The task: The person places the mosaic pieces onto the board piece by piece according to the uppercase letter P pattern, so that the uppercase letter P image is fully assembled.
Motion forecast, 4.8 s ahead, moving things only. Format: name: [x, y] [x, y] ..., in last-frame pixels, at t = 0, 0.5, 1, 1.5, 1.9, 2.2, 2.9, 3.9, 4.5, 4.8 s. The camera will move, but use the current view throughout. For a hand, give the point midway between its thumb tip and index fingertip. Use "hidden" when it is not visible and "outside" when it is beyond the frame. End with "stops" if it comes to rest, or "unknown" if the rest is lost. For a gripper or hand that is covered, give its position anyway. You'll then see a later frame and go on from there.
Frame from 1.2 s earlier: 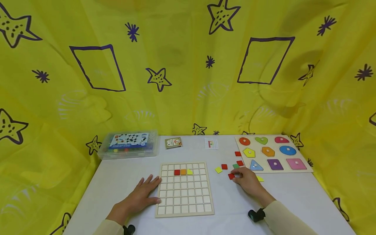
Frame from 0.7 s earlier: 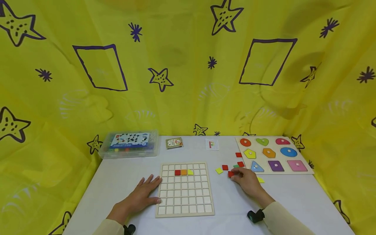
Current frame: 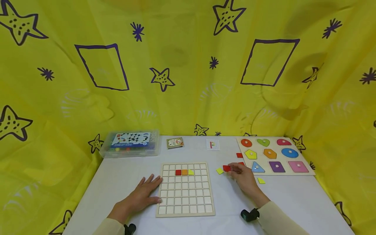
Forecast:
red square mosaic tile: [227, 168] [218, 166] [207, 167] [196, 170] [187, 173] [183, 176] [180, 178] stops
right hand: [232, 170] [223, 167] [211, 168] [200, 170] [191, 174] [186, 177] [184, 178] [182, 179] [184, 176] [193, 170]

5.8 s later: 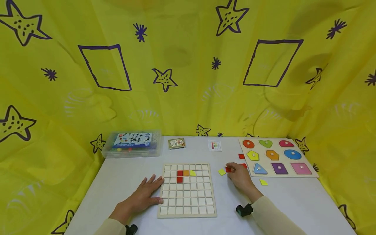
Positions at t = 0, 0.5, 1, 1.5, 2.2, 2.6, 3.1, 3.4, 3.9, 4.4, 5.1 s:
red square mosaic tile: [228, 170] [231, 175] [231, 176] [230, 173] [229, 165] [227, 163] [222, 163] [218, 164] [210, 166] [204, 169] [201, 172]
right hand: [230, 170] [235, 175] [235, 178] [234, 175] [233, 166] [231, 164] [226, 164] [223, 165] [215, 167] [209, 170] [204, 173]

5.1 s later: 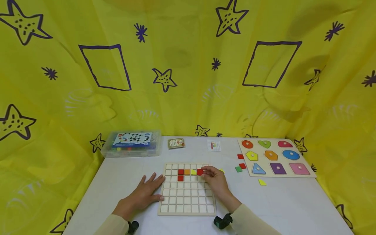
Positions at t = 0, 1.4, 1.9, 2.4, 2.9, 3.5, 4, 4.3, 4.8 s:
red square mosaic tile: [200, 172] [183, 182] [181, 184] stops
right hand: [204, 173] [187, 184] [185, 185] [185, 185] [188, 181] [216, 165] [244, 160] [246, 163] [245, 165]

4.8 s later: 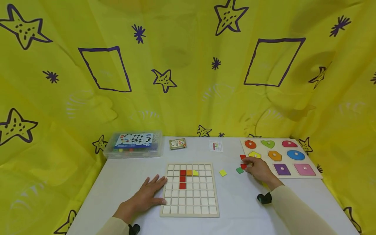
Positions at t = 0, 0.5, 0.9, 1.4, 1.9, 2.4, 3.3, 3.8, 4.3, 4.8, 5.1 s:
red square mosaic tile: [244, 166] [243, 166] [244, 162] [241, 158] [235, 157] [228, 157] [213, 164] [206, 167] [199, 174] [188, 185] [184, 189]
right hand: [247, 166] [247, 168] [247, 163] [245, 159] [239, 157] [232, 158] [218, 165] [211, 169] [203, 175] [191, 185] [188, 190]

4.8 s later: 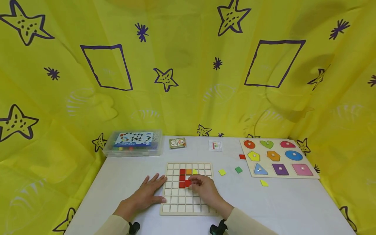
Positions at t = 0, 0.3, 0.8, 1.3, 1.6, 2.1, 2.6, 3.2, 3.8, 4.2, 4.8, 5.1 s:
red square mosaic tile: [188, 183] [184, 187] [183, 190] stops
right hand: [191, 184] [188, 189] [185, 192] [185, 193] [185, 193] [185, 191] [190, 184] [221, 162] [244, 157] [246, 157] [245, 160] [244, 161]

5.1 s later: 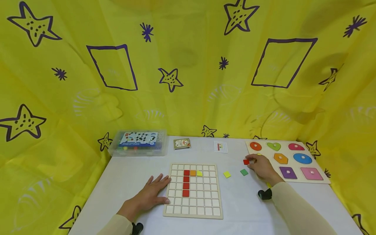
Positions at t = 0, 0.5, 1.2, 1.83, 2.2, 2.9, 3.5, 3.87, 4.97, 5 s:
red square mosaic tile: [246, 162] [246, 162] [247, 158] [241, 156] [237, 156] [231, 158] [226, 162] [223, 164] [213, 173] [213, 174]
right hand: [250, 163] [250, 163] [250, 160] [245, 157] [241, 157] [235, 159] [230, 162] [227, 164] [218, 174] [217, 175]

